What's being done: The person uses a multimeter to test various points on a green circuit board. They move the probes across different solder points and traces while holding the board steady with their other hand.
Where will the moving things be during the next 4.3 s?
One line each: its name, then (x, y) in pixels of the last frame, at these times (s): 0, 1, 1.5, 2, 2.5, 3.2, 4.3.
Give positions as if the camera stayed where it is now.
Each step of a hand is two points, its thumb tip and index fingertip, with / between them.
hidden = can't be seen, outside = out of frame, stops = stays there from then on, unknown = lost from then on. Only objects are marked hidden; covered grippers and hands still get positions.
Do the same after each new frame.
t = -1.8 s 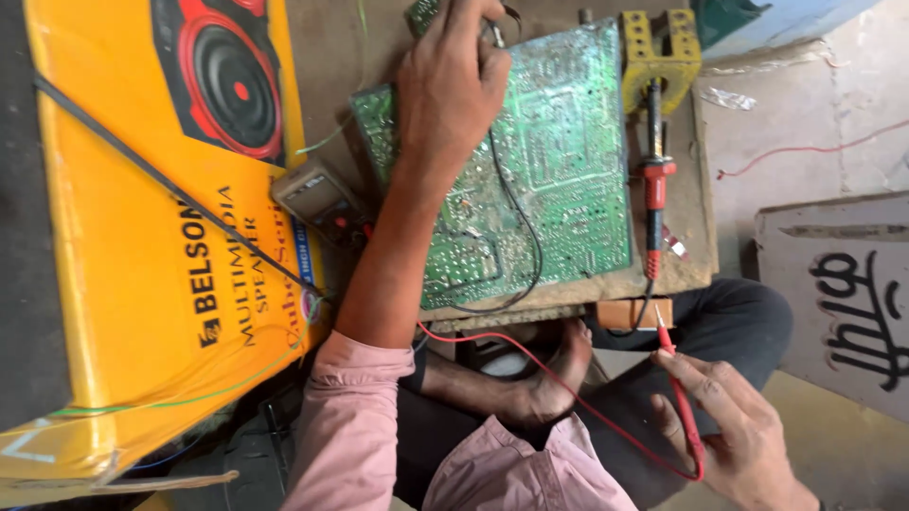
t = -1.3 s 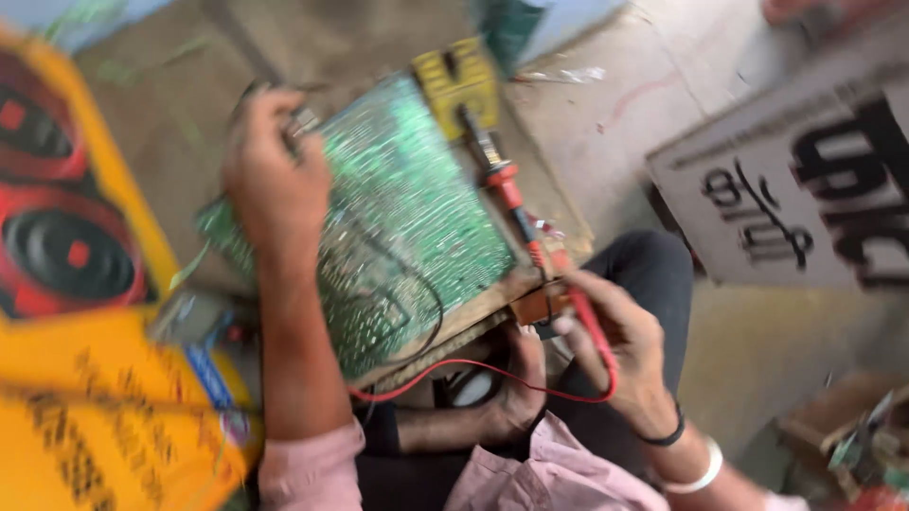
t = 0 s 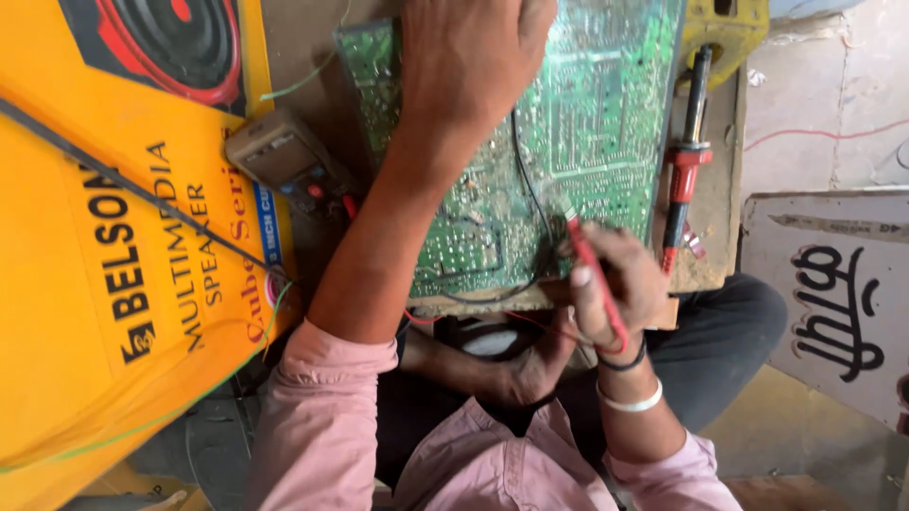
red multimeter probe: (595, 278) (564, 293) (558, 295) (562, 293) stops
right hand: (575, 255)/(591, 221) (539, 284)/(550, 270) (532, 292)/(538, 270) (536, 286)/(544, 270) stops

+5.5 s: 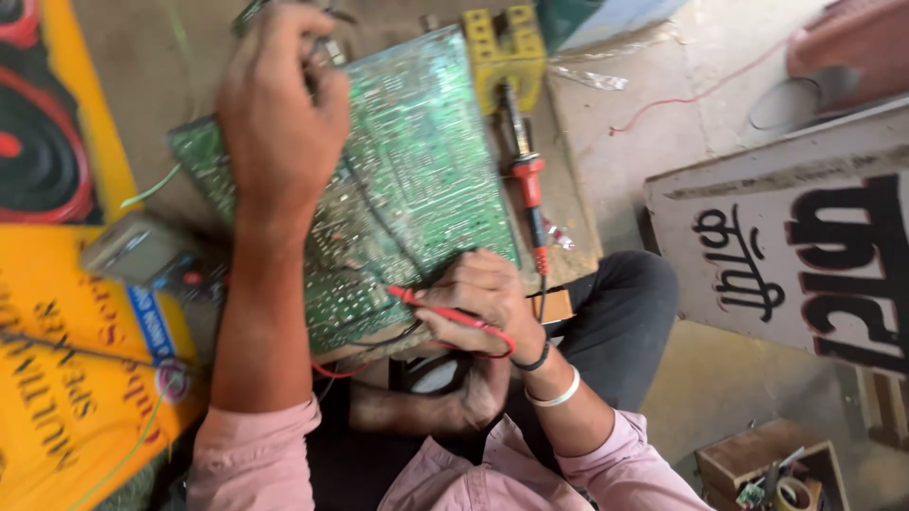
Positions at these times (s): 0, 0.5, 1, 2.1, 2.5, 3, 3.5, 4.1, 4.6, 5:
red multimeter probe: (443, 311) (435, 316) (443, 316) (431, 324) (441, 324) (441, 318) (484, 317) (450, 299) (440, 312) (444, 310)
right hand: (422, 313)/(424, 298) (416, 320)/(416, 305) (419, 317)/(419, 306) (412, 321)/(416, 311) (418, 324)/(418, 309) (418, 318)/(417, 306) (485, 339)/(460, 307) (440, 316)/(432, 293) (423, 309)/(419, 291) (424, 312)/(422, 293)

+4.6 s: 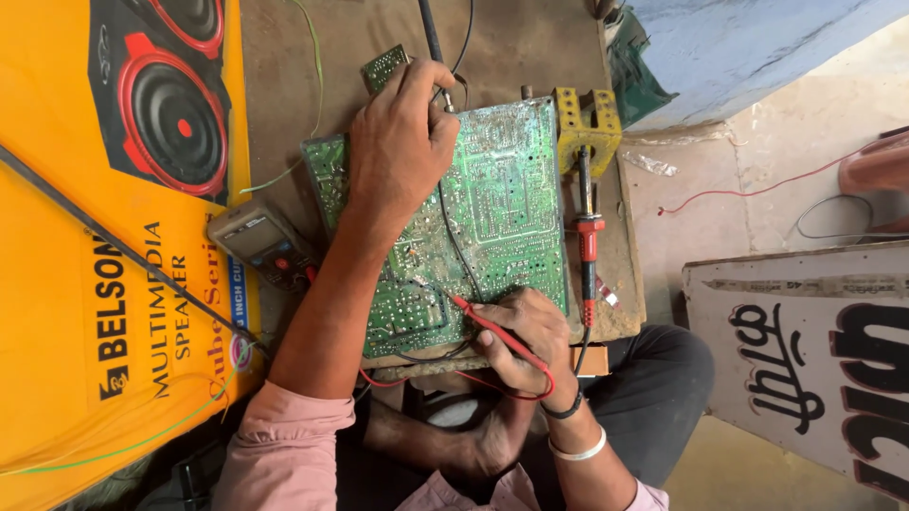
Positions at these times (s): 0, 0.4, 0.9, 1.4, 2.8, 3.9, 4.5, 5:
red multimeter probe: (496, 331) (499, 330) (498, 329) (500, 330) (514, 342) (523, 345) (537, 317) (548, 288)
right hand: (481, 325)/(480, 308) (481, 328)/(482, 310) (481, 326)/(480, 309) (485, 329)/(481, 308) (499, 331)/(495, 322) (501, 331)/(499, 323) (527, 309)/(539, 296) (547, 296)/(553, 278)

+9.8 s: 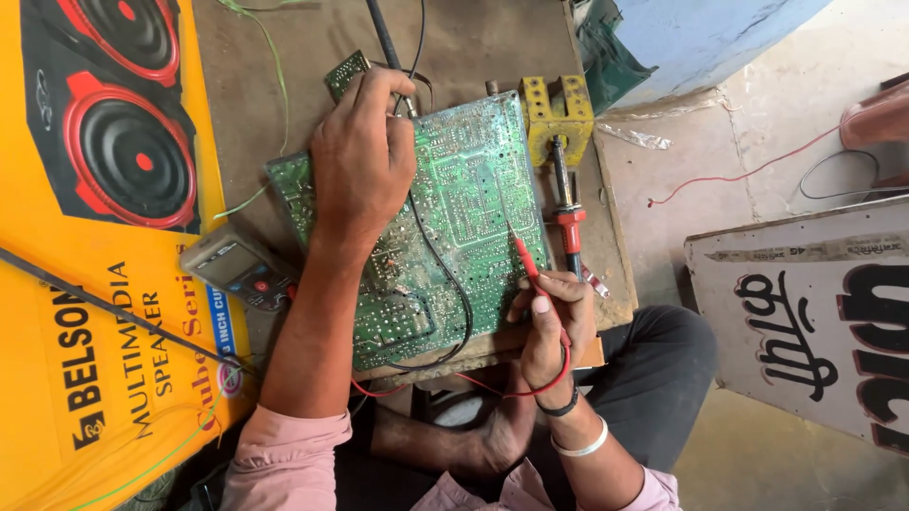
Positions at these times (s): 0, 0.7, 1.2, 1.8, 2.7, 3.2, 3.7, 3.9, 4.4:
red multimeter probe: (540, 290) (541, 288) (541, 290) (519, 307) (524, 314) (551, 366) (537, 341) stops
left hand: (390, 112)/(400, 87) (395, 115)/(399, 83) (394, 120)/(402, 94) (410, 105)/(395, 101) (422, 104)/(417, 90) (414, 111)/(411, 101) (415, 101)/(396, 101) stops
right hand: (542, 297)/(543, 283) (545, 296)/(544, 284) (540, 296)/(541, 285) (520, 312)/(525, 302) (517, 314)/(516, 301) (536, 356)/(535, 352) (519, 333)/(525, 319) (512, 325)/(520, 308) (509, 328)/(521, 313)

